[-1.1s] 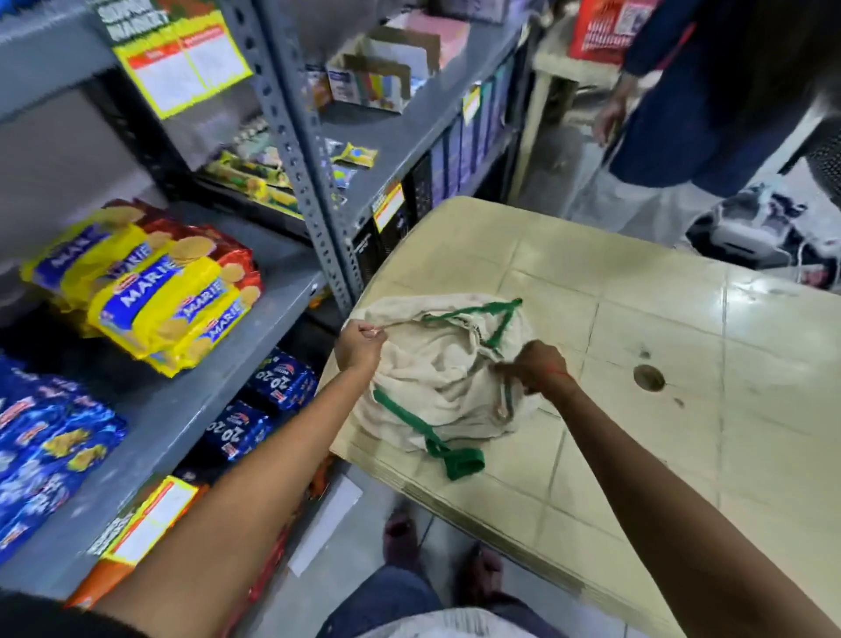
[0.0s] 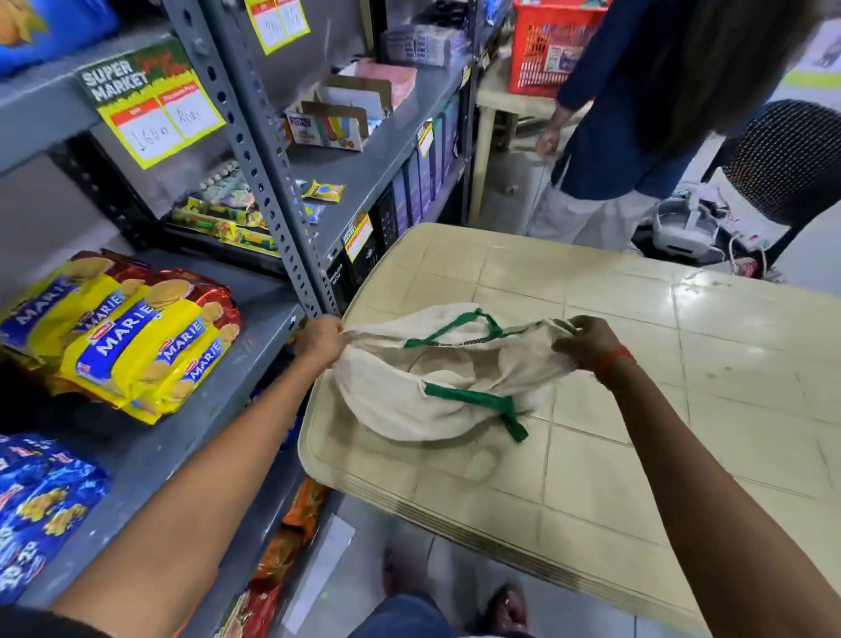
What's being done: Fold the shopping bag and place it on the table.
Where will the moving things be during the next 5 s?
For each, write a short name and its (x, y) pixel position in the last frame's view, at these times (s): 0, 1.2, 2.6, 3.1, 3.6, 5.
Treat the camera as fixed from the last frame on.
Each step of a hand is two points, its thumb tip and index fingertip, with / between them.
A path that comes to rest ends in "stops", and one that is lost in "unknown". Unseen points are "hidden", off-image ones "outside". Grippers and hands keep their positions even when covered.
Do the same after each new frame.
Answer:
cream cloth shopping bag with green handles: (444, 374) (500, 360) (535, 329) (513, 387) (522, 341) (553, 390)
left hand: (354, 335)/(343, 339) (413, 238)/(422, 240) (367, 353)/(372, 359) (363, 411)/(366, 417) (400, 281)/(406, 285) (429, 436)/(444, 406)
right hand: (554, 347)/(554, 338) (604, 263)/(614, 263) (731, 371)/(723, 368) (670, 442)/(682, 452) (645, 289)/(647, 296) (470, 506)/(490, 473)

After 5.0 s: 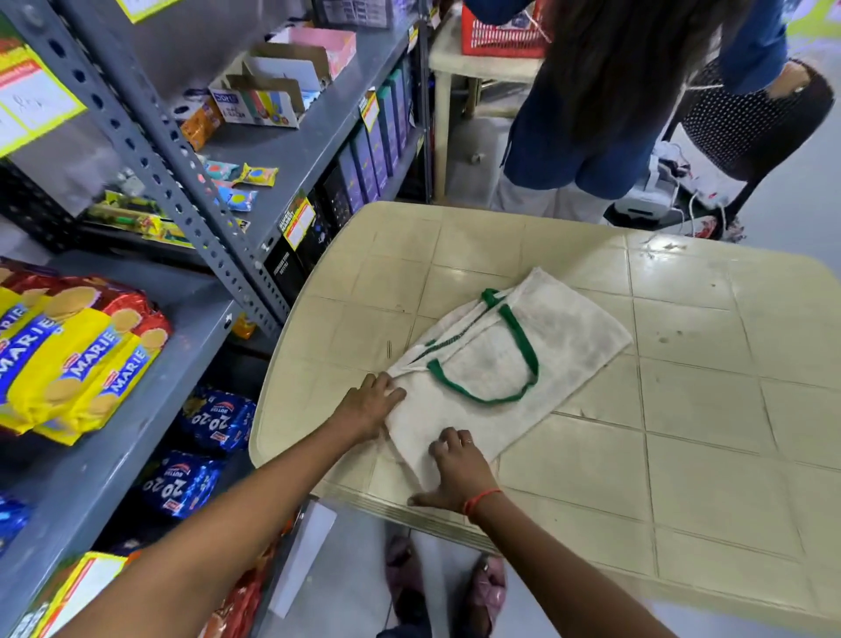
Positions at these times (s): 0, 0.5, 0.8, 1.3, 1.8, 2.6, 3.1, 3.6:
cream cloth shopping bag with green handles: (499, 371) (497, 375) (487, 419) (493, 380) (493, 375) (475, 414) (470, 400) (434, 396)
left hand: (377, 427)/(394, 395) (394, 473)/(394, 452) (425, 470)/(414, 465) (460, 313)/(461, 312) (442, 440)/(450, 394) (444, 388)/(426, 388) (451, 368)/(450, 361) (414, 434)/(409, 381)
right hand: (418, 494)/(441, 458) (464, 474)/(478, 477) (521, 484)/(528, 482) (560, 319)/(561, 324) (498, 442)/(504, 401) (498, 387)/(521, 398) (485, 407)/(494, 395) (437, 402)/(452, 387)

